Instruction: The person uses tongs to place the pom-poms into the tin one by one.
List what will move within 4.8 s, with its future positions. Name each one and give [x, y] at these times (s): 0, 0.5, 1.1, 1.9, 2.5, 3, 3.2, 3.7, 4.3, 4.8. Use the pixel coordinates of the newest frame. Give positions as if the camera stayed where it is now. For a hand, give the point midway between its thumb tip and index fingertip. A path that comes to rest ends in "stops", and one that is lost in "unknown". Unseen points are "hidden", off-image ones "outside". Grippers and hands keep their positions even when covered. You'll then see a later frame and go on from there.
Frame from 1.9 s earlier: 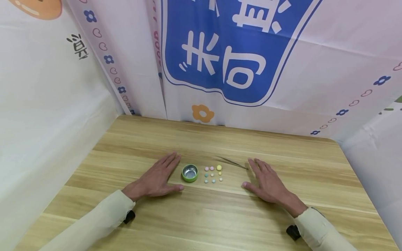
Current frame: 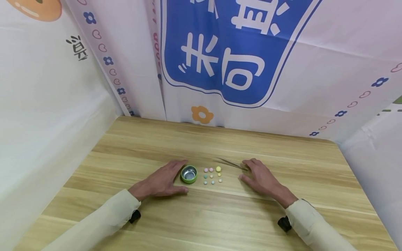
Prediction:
right hand: [235, 168] [232, 168] [228, 167] [225, 165] stops

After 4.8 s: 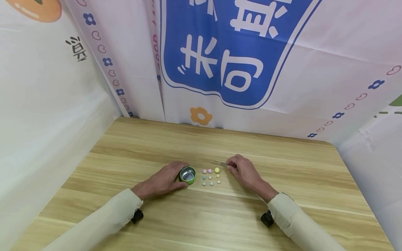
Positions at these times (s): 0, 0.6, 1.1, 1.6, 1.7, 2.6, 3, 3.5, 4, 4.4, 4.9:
metal tweezers: [227, 165] [225, 167] [222, 169] [221, 169] [221, 169] [221, 170] [219, 170] [216, 169] [212, 171] [209, 171] [209, 173]
pink pom-pom: [204, 171] [204, 171] [204, 171] [204, 171] [204, 171] [204, 172] [202, 171] [198, 169] [195, 171] [192, 173] [191, 174]
right hand: [221, 166] [219, 168] [217, 169] [216, 170] [216, 170] [216, 171] [215, 170] [211, 170] [208, 171] [205, 171] [205, 173]

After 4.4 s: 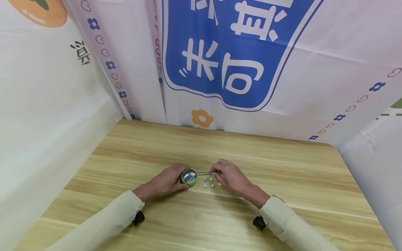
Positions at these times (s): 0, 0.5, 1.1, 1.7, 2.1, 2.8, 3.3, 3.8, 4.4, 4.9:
metal tweezers: [210, 173] [210, 175] [210, 175] [210, 174] [214, 173] [222, 171] stops
right hand: [207, 173] [206, 174] [207, 175] [208, 175] [211, 173] [217, 172] stops

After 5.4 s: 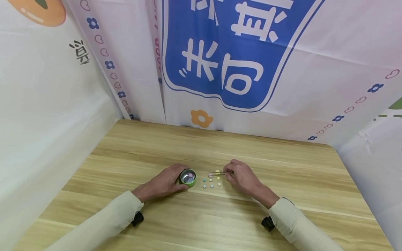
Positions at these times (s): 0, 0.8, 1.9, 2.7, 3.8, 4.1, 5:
metal tweezers: [224, 173] [225, 174] [223, 172] [219, 172] [209, 173] stops
pink pom-pom: [210, 175] [210, 176] [209, 174] [205, 174] [194, 175] stops
right hand: [220, 173] [221, 174] [219, 172] [216, 172] [206, 174] stops

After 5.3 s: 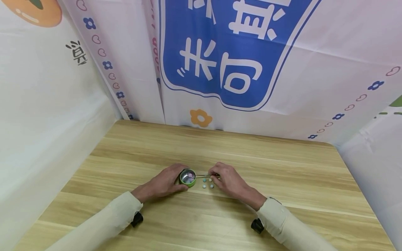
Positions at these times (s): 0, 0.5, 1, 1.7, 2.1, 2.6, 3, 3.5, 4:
metal tweezers: [207, 176] [208, 176] [212, 175] [219, 174] [224, 175] [229, 174] stops
right hand: [204, 176] [205, 176] [208, 175] [215, 175] [219, 175] [223, 175] [226, 174] stops

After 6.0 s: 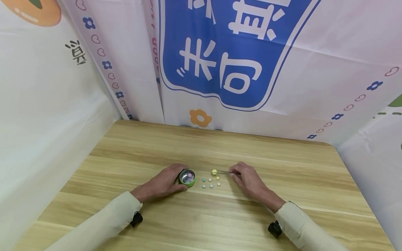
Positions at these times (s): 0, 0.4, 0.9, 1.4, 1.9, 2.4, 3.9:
metal tweezers: [229, 173] [226, 171] [223, 171] [219, 171] [212, 173] [208, 175] [207, 177]
large yellow pom-pom: [214, 172] [211, 171] [208, 170] [203, 170] [196, 173] [193, 175] [192, 177]
right hand: [224, 174] [222, 173] [219, 172] [214, 172] [208, 174] [204, 175] [204, 177]

